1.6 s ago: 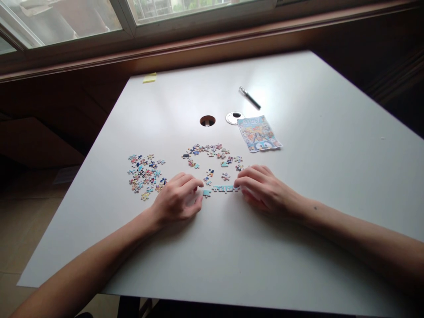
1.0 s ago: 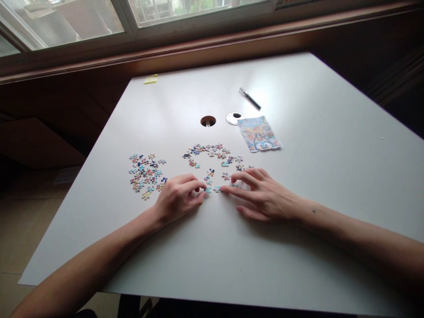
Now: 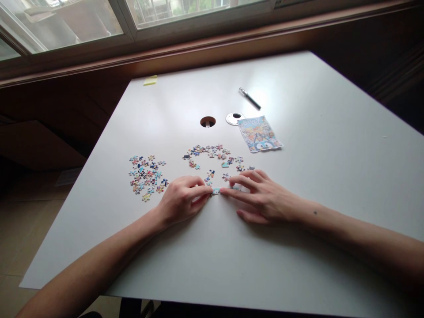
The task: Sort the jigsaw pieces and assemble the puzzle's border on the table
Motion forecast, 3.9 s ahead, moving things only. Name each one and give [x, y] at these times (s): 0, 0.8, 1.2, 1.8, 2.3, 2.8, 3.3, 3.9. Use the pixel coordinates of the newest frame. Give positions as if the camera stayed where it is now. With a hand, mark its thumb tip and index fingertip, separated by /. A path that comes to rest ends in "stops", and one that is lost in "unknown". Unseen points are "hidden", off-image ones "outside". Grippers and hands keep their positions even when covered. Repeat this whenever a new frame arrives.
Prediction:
left hand: [208, 194]/[213, 193] [205, 200]/[216, 194] [204, 202]/[212, 200] [196, 214]/[196, 220] [189, 182]/[196, 170] [190, 181]/[193, 167] [189, 181]/[191, 171] [186, 180]/[186, 179]
right hand: [240, 209]/[221, 192] [240, 209]/[221, 191] [243, 209]/[240, 203] [256, 170]/[252, 165] [254, 171]/[250, 168] [254, 171]/[250, 169] [254, 171]/[251, 168] [255, 170]/[251, 165]

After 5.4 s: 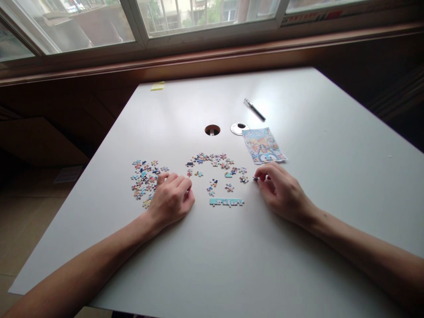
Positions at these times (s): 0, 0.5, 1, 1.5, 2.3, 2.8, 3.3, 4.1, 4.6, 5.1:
turquoise edge puzzle piece: [199, 174] [198, 186] [200, 193] [216, 210] [216, 207] stops
left hand: [189, 189]/[188, 194] [193, 191]/[201, 188] [198, 193]/[196, 194] [214, 211]/[213, 208] [211, 210]/[214, 208] [210, 208]/[214, 210] [209, 213]/[214, 211] [209, 207]/[213, 208] stops
right hand: [262, 181]/[257, 180] [262, 179]/[256, 176] [248, 206]/[238, 204] [236, 225]/[221, 207] [239, 226]/[219, 208] [239, 227]/[219, 208] [239, 225]/[219, 208] [239, 226]/[219, 206] stops

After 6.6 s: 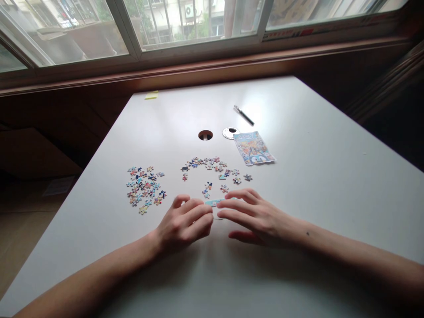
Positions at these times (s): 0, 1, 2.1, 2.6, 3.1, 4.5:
turquoise edge puzzle piece: [219, 217] [255, 191] stops
orange and green puzzle piece: hidden hidden [211, 226] [212, 211] [212, 210] [195, 188]
left hand: [210, 217]/[211, 219] [222, 161]/[226, 165] [205, 230]/[208, 227] [205, 213]/[209, 210] [206, 214]/[210, 213] [189, 194]/[194, 193]
right hand: [232, 233]/[219, 214] [266, 190]/[270, 199] [234, 219]/[231, 221] [231, 217]/[218, 208] stops

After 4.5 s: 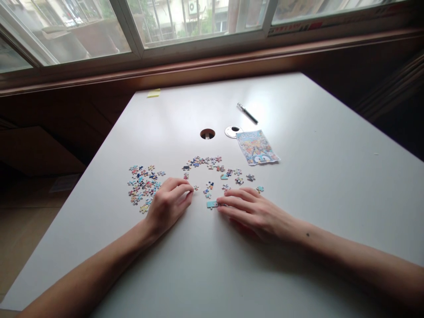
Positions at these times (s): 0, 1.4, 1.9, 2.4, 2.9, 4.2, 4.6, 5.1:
left hand: [190, 194]/[194, 193] [191, 195]/[196, 192] [189, 197]/[196, 192] [190, 196]/[197, 189] [209, 186]/[217, 177] [188, 196]/[196, 191] [182, 183]/[188, 182] [172, 181]/[177, 180]
right hand: [234, 218]/[218, 211] [240, 218]/[224, 216] [240, 217]/[224, 213] [241, 218]/[228, 215] [240, 215]/[231, 217] [241, 232]/[245, 234] [240, 238]/[249, 240] [246, 173]/[240, 170]

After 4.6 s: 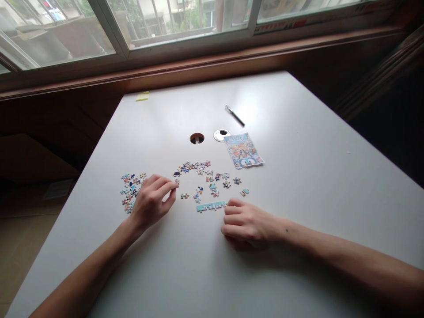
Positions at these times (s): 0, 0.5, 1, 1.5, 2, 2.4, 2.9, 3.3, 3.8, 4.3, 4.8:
blue and white puzzle piece: [197, 198] [197, 198] [197, 198] [197, 198] [190, 215] [190, 221] [190, 220] [190, 221] [201, 215] [202, 214] [202, 206]
left hand: [173, 190]/[179, 189] [164, 189]/[168, 188] [164, 189]/[168, 189] [181, 202]/[190, 198] [185, 216]/[191, 216] [188, 220]/[193, 220] [188, 222]/[193, 219] [185, 222]/[184, 221] [196, 218]/[197, 216] [198, 216]/[199, 213] [195, 216]/[204, 210]
right hand: [227, 239]/[236, 240] [234, 176]/[228, 173] [229, 178]/[226, 174] [233, 175]/[233, 175] [235, 224]/[233, 234] [236, 213]/[232, 221] [235, 215]/[231, 220] [234, 215]/[228, 219] [221, 218]/[206, 214] [221, 220]/[204, 216] [221, 217]/[204, 208]

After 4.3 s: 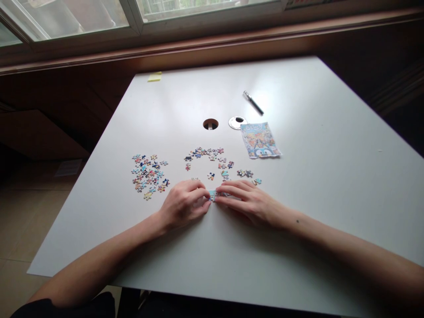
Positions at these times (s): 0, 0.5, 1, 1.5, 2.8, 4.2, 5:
light blue strip of joined puzzle pieces: [223, 193] [224, 189] [225, 185] [228, 185] hidden hidden hidden
light blue corner puzzle piece: [212, 193] [213, 186] stops
blue and white puzzle piece: [213, 199] [213, 191] stops
pale multicolored puzzle piece: hidden hidden [246, 202] [246, 202] [214, 197] stops
right hand: [231, 207]/[214, 200] [231, 204]/[215, 194] [236, 195]/[223, 185] [253, 207]/[250, 205] [218, 199]/[216, 195] [219, 199]/[219, 196] [219, 199]/[219, 197]

